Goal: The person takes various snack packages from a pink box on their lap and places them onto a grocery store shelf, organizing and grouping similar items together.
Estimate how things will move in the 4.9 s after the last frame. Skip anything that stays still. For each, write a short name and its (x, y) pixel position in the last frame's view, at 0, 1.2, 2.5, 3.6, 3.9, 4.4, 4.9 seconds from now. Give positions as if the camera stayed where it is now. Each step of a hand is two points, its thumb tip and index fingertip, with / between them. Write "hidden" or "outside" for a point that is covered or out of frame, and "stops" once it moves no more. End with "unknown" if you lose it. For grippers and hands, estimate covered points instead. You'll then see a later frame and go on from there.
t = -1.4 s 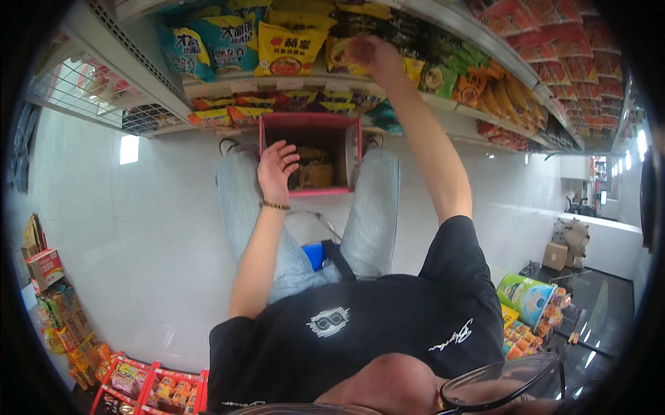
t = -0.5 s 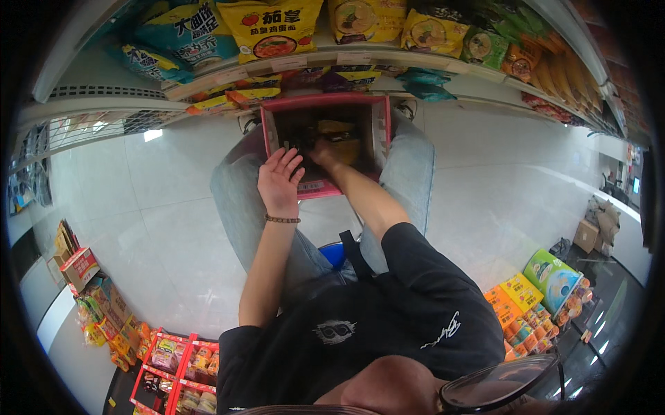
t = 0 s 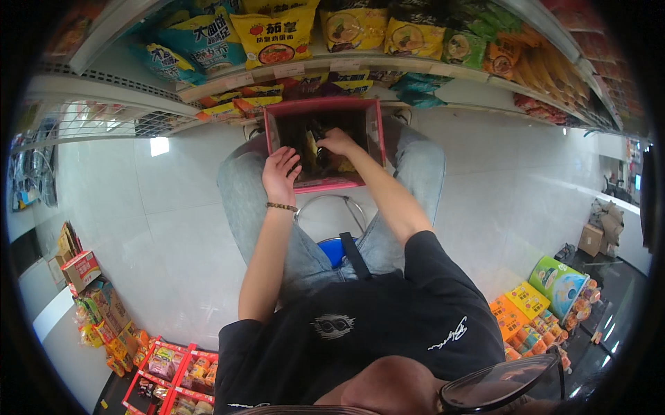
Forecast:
yellow and black noodle packet: (315, 148) (314, 139) (326, 152) (329, 154) (326, 152) (379, 78) outside
left hand: (277, 155)/(285, 147) (297, 150)/(297, 136) (307, 164)/(307, 152) (312, 163)/(312, 149) (311, 165)/(309, 150) (306, 174)/(298, 156) (303, 176)/(304, 159)
right hand: (319, 144)/(323, 142) (336, 154)/(325, 162) (333, 171)/(328, 169) (338, 172)/(331, 173) (335, 169)/(329, 170) (393, 96)/(380, 94) outside

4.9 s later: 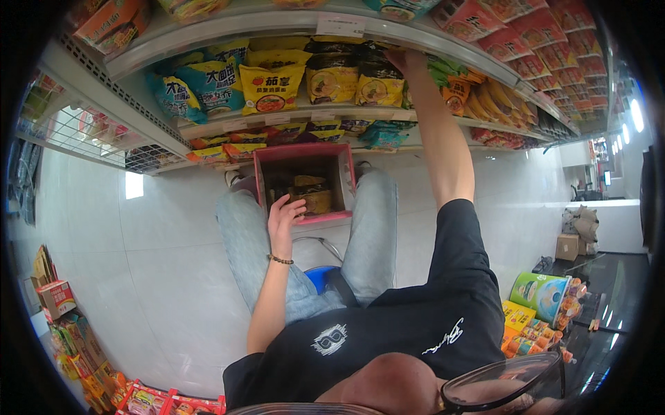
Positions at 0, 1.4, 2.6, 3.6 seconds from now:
yellow and black noodle packet: hidden hidden (306, 201) (297, 188)
left hand: (290, 209)/(289, 196) (298, 221)/(291, 214) (296, 213)/(281, 202) (285, 196)/(280, 200)
right hand: (408, 35)/(403, 34) (308, 197)/(308, 194) (317, 194)/(315, 182) (317, 213)/(318, 209)

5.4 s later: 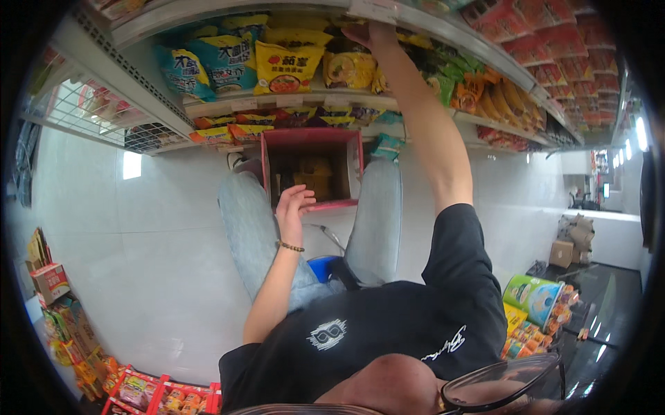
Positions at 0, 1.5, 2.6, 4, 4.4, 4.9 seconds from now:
teal noodle packet: hidden (370, 150) (379, 159) (321, 184) (313, 184) (295, 217)
teal noodle packet: hidden (381, 171) (399, 158) (407, 189) (390, 194) (342, 210)
left hand: (298, 194)/(303, 187) (300, 221)/(289, 212) (320, 224)/(313, 212) (305, 191)/(308, 174) (313, 182)/(305, 166) (306, 193)/(307, 178)
right hand: (370, 7)/(362, 9) (380, 170)/(377, 174) (392, 154)/(391, 158) (418, 210)/(416, 186) (400, 208)/(424, 189) (371, 220)/(374, 208)

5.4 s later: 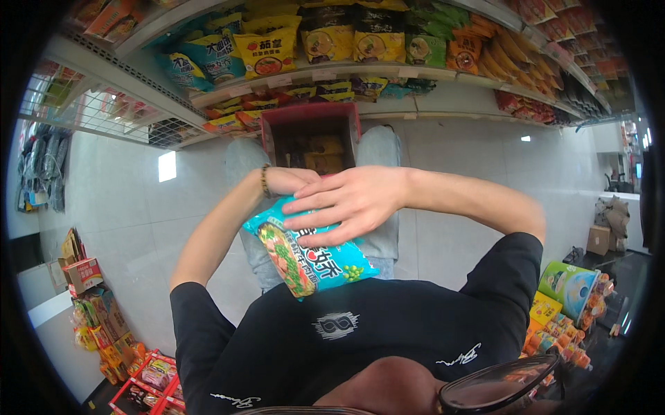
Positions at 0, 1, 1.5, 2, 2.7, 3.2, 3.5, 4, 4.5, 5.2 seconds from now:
teal noodle packet: hidden hidden hidden (367, 122) (410, 100) (396, 94) stops
teal noodle packet: (306, 249) (322, 157) (366, 147) (386, 123) (417, 107) (401, 101) stops
left hand: (318, 201)/(325, 208) (282, 138)/(298, 134) (314, 119)/(328, 128) (375, 121)/(358, 93) (408, 110)/(404, 91) (391, 98)/(398, 88) (387, 101)/(398, 94) (382, 105)/(395, 95) (385, 108)/(398, 97) (376, 118)/(383, 106)
right hand: (330, 228)/(309, 236) (393, 167)/(366, 152) (374, 165)/(382, 144) (387, 134)/(384, 135) (406, 110)/(399, 119) (386, 97)/(384, 110) (387, 97)/(384, 111) (389, 99)/(385, 110) (388, 105)/(383, 115) (375, 123)/(373, 130)

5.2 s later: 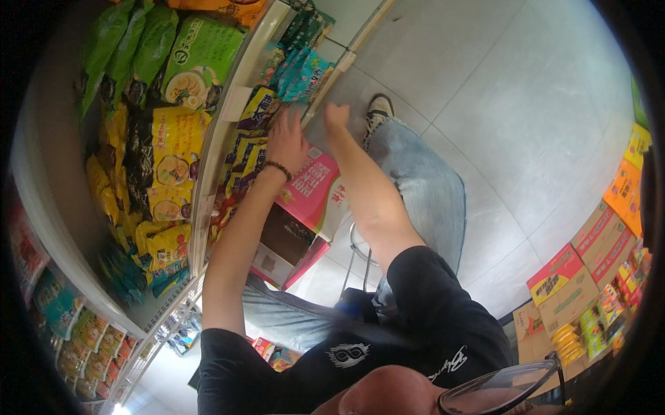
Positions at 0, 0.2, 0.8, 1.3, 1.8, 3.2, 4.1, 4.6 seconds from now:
yellow and black noodle packet: hidden hidden hidden hidden (317, 191) (269, 261) (263, 263) (257, 250)
left hand: (302, 136)/(295, 112) (297, 153)/(288, 129) (276, 244)/(255, 227) (273, 246)/(269, 246) (275, 247)/(272, 247) (288, 281)/(251, 277) (264, 278)/(254, 259) (252, 257)/(257, 241)
right hand: (326, 103)/(335, 106) (323, 104)/(329, 108) (271, 163)/(281, 144) (320, 193)/(324, 186) (313, 206)/(313, 184) (264, 243)/(269, 237) (249, 255)/(258, 227) (254, 257)/(250, 223)

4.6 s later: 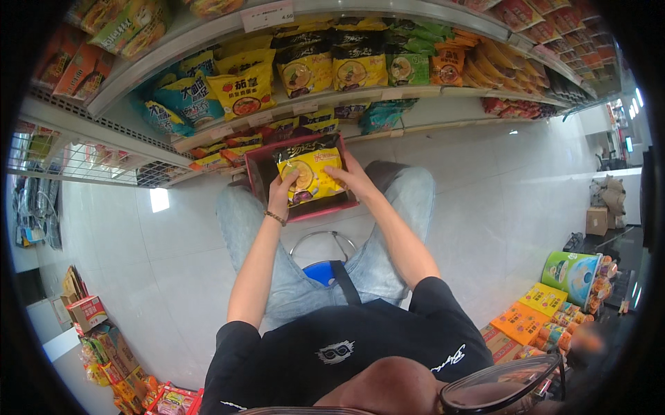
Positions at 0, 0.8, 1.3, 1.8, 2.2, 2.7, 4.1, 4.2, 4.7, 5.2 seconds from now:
yellow and black noodle packet: (310, 169) (301, 161) (310, 162) (306, 148) (361, 56) (370, 22) hidden hidden hidden hidden
left hand: (295, 171)/(300, 168) (291, 168)/(290, 160) (302, 173)/(297, 164) (269, 170)/(281, 155) (265, 169)/(270, 158) (258, 176)/(259, 164) (265, 175)/(261, 169) (264, 180)/(253, 173) (280, 192)/(253, 187) (285, 192)/(255, 184)
right hand: (327, 165)/(330, 148) (335, 172)/(336, 168) (323, 173)/(319, 163) (328, 149)/(324, 139) (386, 56)/(376, 51) (397, 8)/(389, 6) (370, 45)/(361, 45) (343, 90)/(339, 86) (325, 180)/(329, 180) (315, 174)/(309, 178)

